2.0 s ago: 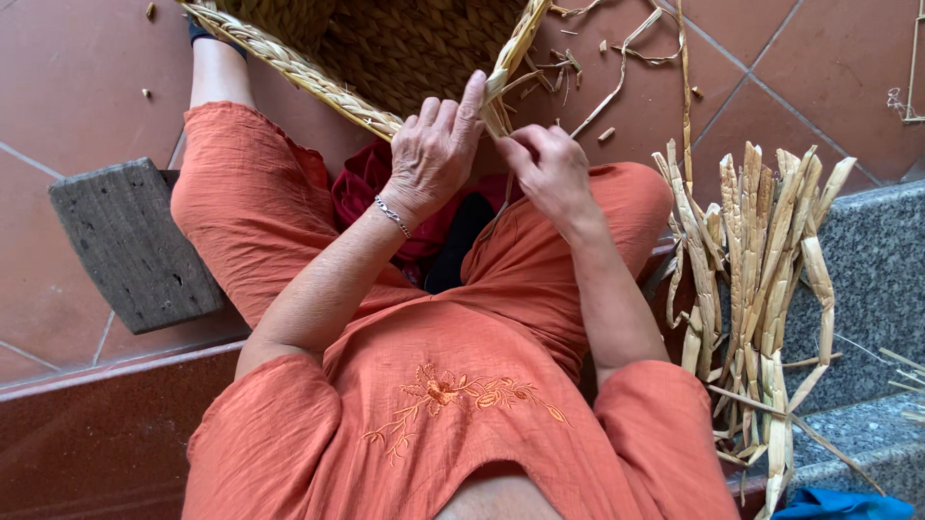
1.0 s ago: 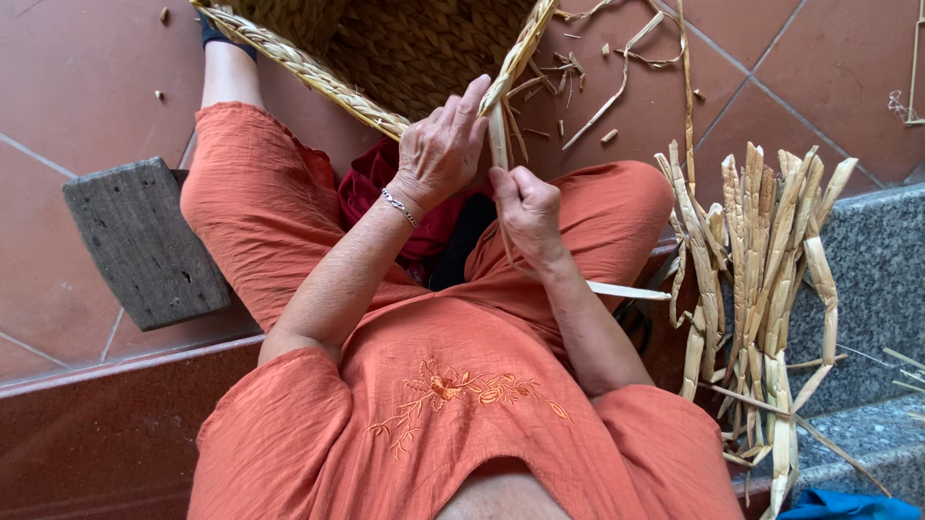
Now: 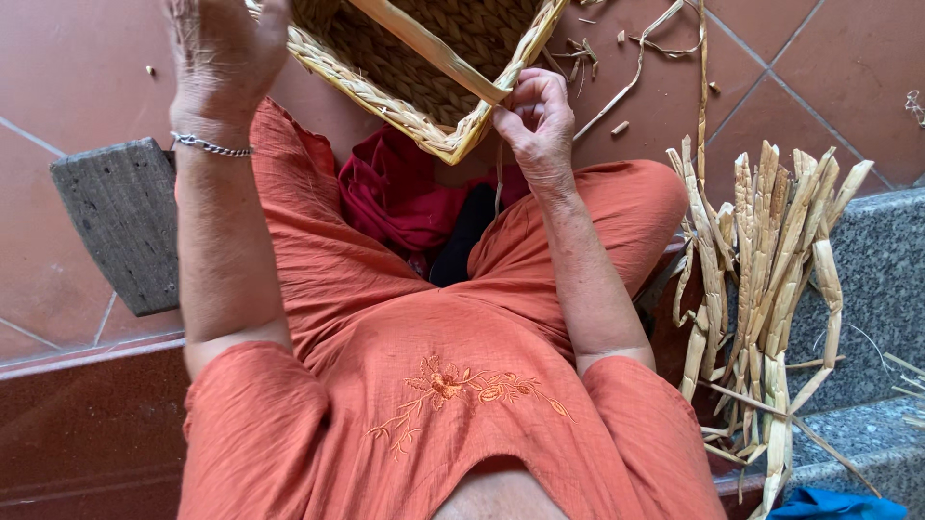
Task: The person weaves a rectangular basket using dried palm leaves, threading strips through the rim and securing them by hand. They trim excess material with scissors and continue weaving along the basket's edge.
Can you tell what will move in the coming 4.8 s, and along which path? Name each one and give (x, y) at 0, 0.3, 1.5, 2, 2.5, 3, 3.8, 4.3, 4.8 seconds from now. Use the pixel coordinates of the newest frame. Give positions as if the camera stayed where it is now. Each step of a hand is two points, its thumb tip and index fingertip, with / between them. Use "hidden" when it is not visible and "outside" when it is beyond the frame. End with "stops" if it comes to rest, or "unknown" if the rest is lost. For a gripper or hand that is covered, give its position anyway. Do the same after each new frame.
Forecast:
rectangular woven basket: (419, 58) (416, 59) (399, 42) (397, 47) (402, 40) (418, 46) (407, 47) (409, 46) (428, 47)
flat dried palm leaf strip: (405, 29) (390, 33) (435, 27) (426, 29) (517, 171) (536, 234) (514, 239) (463, 137) (400, 49)
right hand: (494, 109)/(514, 100) (495, 109)/(512, 102) (490, 116)/(497, 100) (491, 119)/(497, 119) (581, 265)/(582, 270) (546, 224)/(544, 205) (486, 177)/(491, 201) (503, 115)/(512, 110) (479, 137)/(500, 116)

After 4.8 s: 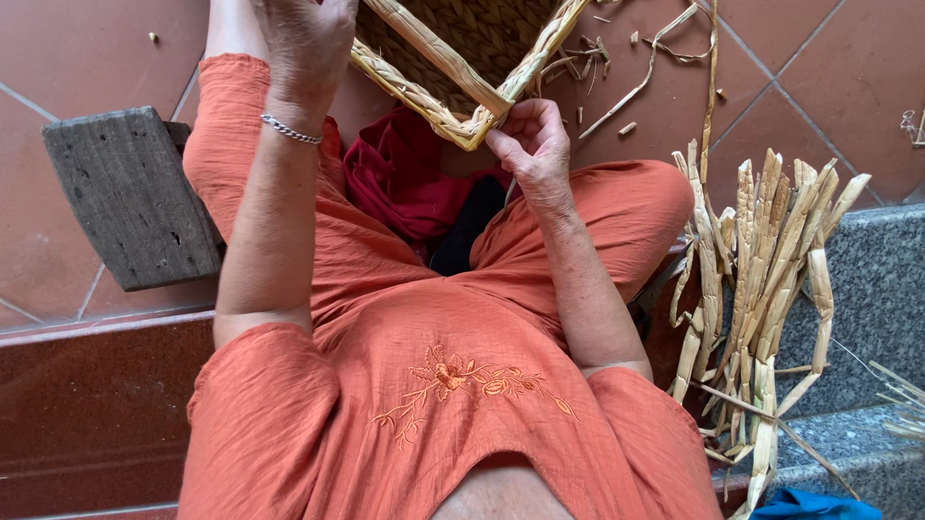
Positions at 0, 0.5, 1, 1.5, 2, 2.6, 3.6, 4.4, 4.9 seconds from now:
flat dried palm leaf strip: (419, 36) (431, 34) (474, 51) (495, 69) (492, 64) (489, 152) (507, 244) (477, 188) (401, 48)
left hand: outside outside (476, 101)/(472, 85) (482, 119)/(485, 96) (477, 116)/(472, 101) (487, 106)/(486, 94) (476, 148)/(482, 117) (479, 120)/(478, 99) outside/(350, 10)
right hand: (493, 131)/(514, 111) (493, 129)/(515, 115) (494, 132)/(512, 125) (491, 132)/(506, 129) (487, 140)/(497, 125) (530, 235)/(529, 238) (486, 177)/(488, 191) (508, 137)/(511, 103) (483, 136)/(508, 86)

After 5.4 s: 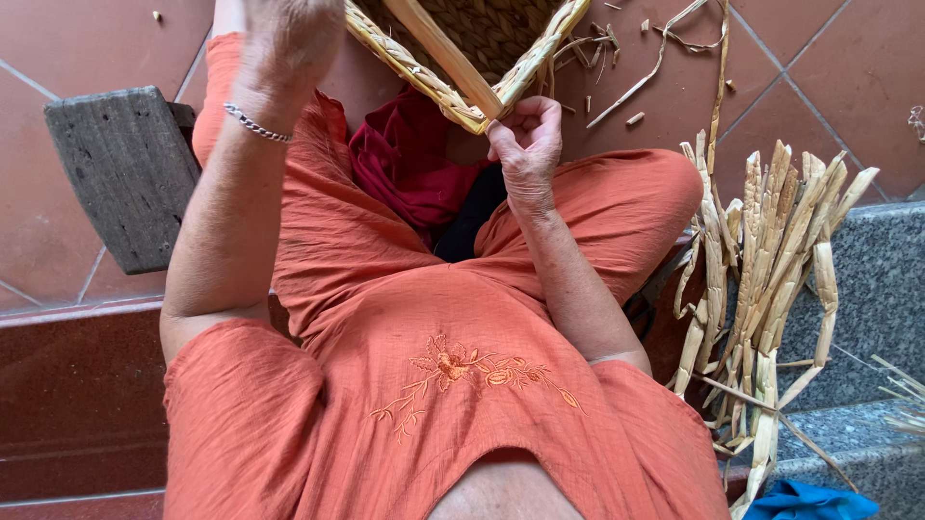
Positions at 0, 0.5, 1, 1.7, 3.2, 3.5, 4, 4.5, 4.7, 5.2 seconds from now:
rectangular woven basket: (462, 32) (450, 29) (448, 26) (451, 42) (454, 35) (458, 30) (453, 11) (441, 70) (435, 52) (405, 40)
flat dried palm leaf strip: (426, 32) (493, 61) (497, 61) (523, 211) (462, 211) (446, 132) (429, 34) outside outside outside
right hand: (493, 122)/(519, 107) (490, 125)/(509, 122) (484, 134)/(493, 123) (568, 308)/(565, 300) (479, 174)/(487, 183) (461, 161)/(518, 109) (577, 95)/(591, 60) (621, 73)/(642, 30) (582, 59)/outside (525, 48)/outside

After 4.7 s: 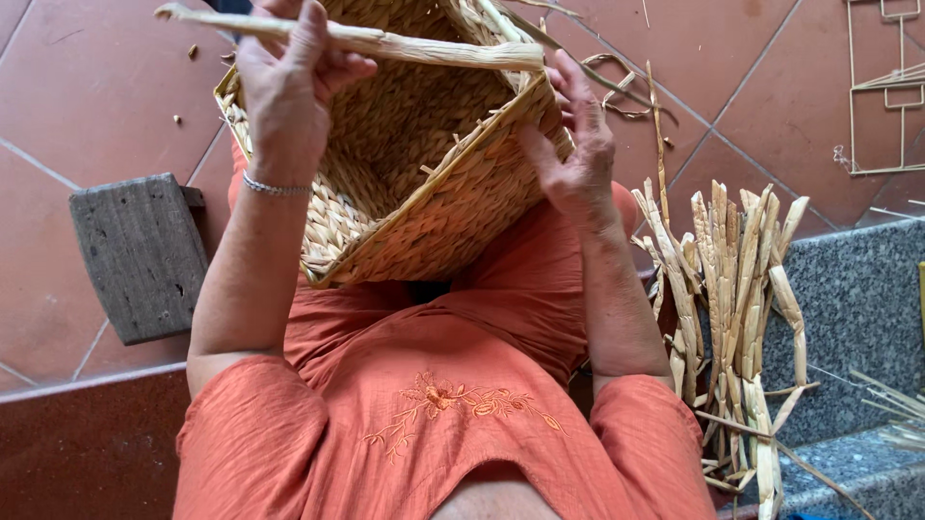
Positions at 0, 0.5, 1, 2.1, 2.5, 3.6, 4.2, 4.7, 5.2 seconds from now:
rectangular woven basket: (405, 130) (380, 122) (395, 129) (382, 127) (382, 123) (374, 116) (377, 114) (380, 119) (386, 124)
flat dried palm leaf strip: (361, 40) (377, 42) outside (450, 0) (443, 5) (539, 169) (507, 202) (453, 14) (429, 18)
left hand: (314, 11)/(324, 10) (312, 33)/(298, 2) outside/(389, 18) (490, 96)/(496, 68) (488, 75)/(501, 67) (495, 117)/(497, 78) (506, 109)/(502, 76) outside outside
right hand: (520, 127)/(551, 67) (474, 121)/(501, 61) (514, 97)/(530, 76) (506, 110)/(519, 97) (516, 134)/(526, 134) (534, 171)/(554, 210) (571, 158)/(544, 156) (493, 120)/(516, 82) (503, 124)/(523, 87)

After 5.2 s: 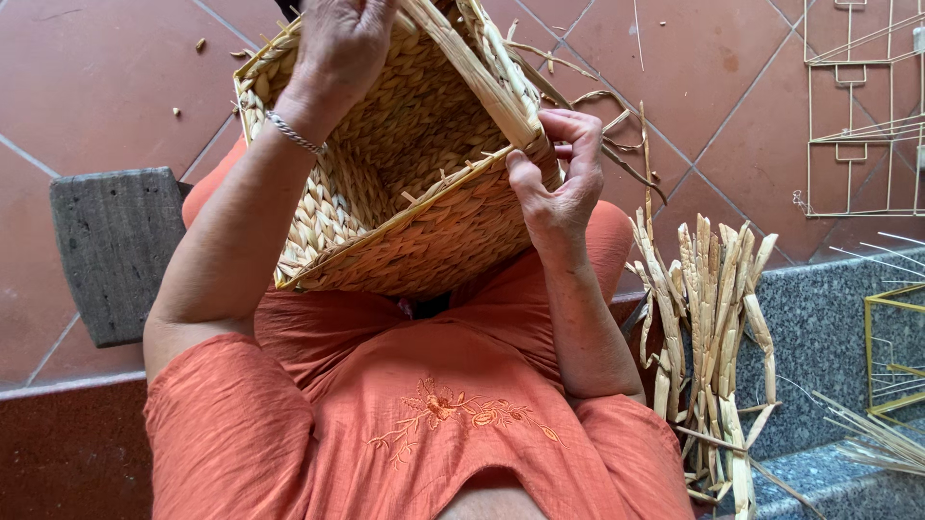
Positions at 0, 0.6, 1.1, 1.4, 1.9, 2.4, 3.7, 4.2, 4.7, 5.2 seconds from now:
flat dried palm leaf strip: (455, 51) (493, 69) (509, 71) (515, 156) (505, 203) (494, 238) (440, 89) (446, 93) (478, 101) (482, 137)
left hand: outside/(420, 17) (502, 134)/(516, 95) (505, 131)/(521, 94) (499, 159)/(513, 98) (497, 163)/(492, 146) (497, 155)/(481, 151) (400, 48)/(387, 33) (473, 142)/(486, 120) (499, 158)/(514, 123) (492, 134)/(506, 122)
right hand: (520, 156)/(542, 124) (513, 154)/(535, 152) (511, 160)/(526, 152) (522, 270)/(525, 270) (509, 238)/(507, 221) (487, 223)/(502, 245) (506, 174)/(548, 122) (498, 167)/(549, 117) (504, 166)/(524, 155) (511, 205)/(523, 215)

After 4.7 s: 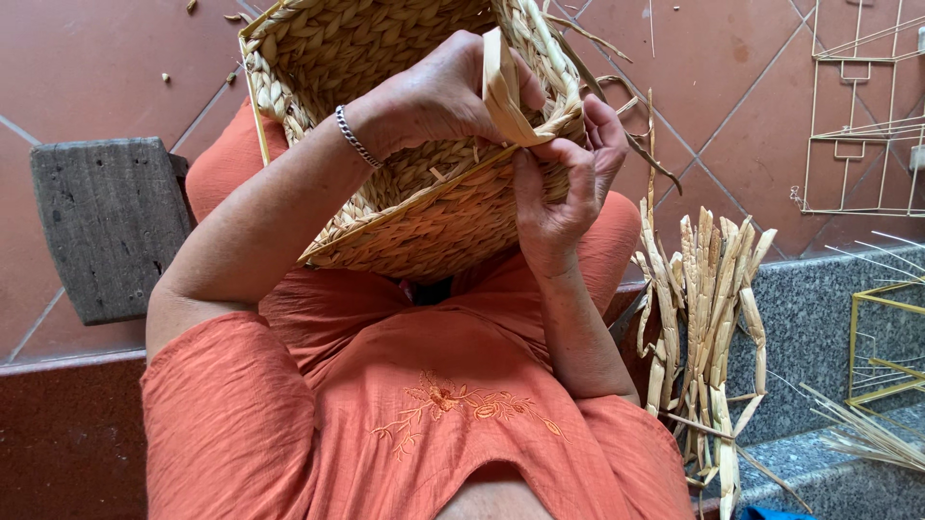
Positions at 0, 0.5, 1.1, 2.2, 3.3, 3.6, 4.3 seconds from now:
flat dried palm leaf strip: (497, 79) (500, 118) (509, 196) (466, 261) (458, 78) (469, 87) (497, 92)
left hand: (516, 142)/(533, 105) (513, 115)/(527, 103) (509, 164)/(514, 139) (512, 172)/(493, 160) (443, 54)/(446, 57) (475, 132)/(489, 119) (500, 154)/(516, 129)
right hand: (520, 150)/(543, 139) (525, 191)/(537, 202) (507, 254)/(508, 225) (475, 235)/(497, 241) (510, 171)/(594, 105) (507, 169)/(592, 105) (494, 169)/(513, 166)

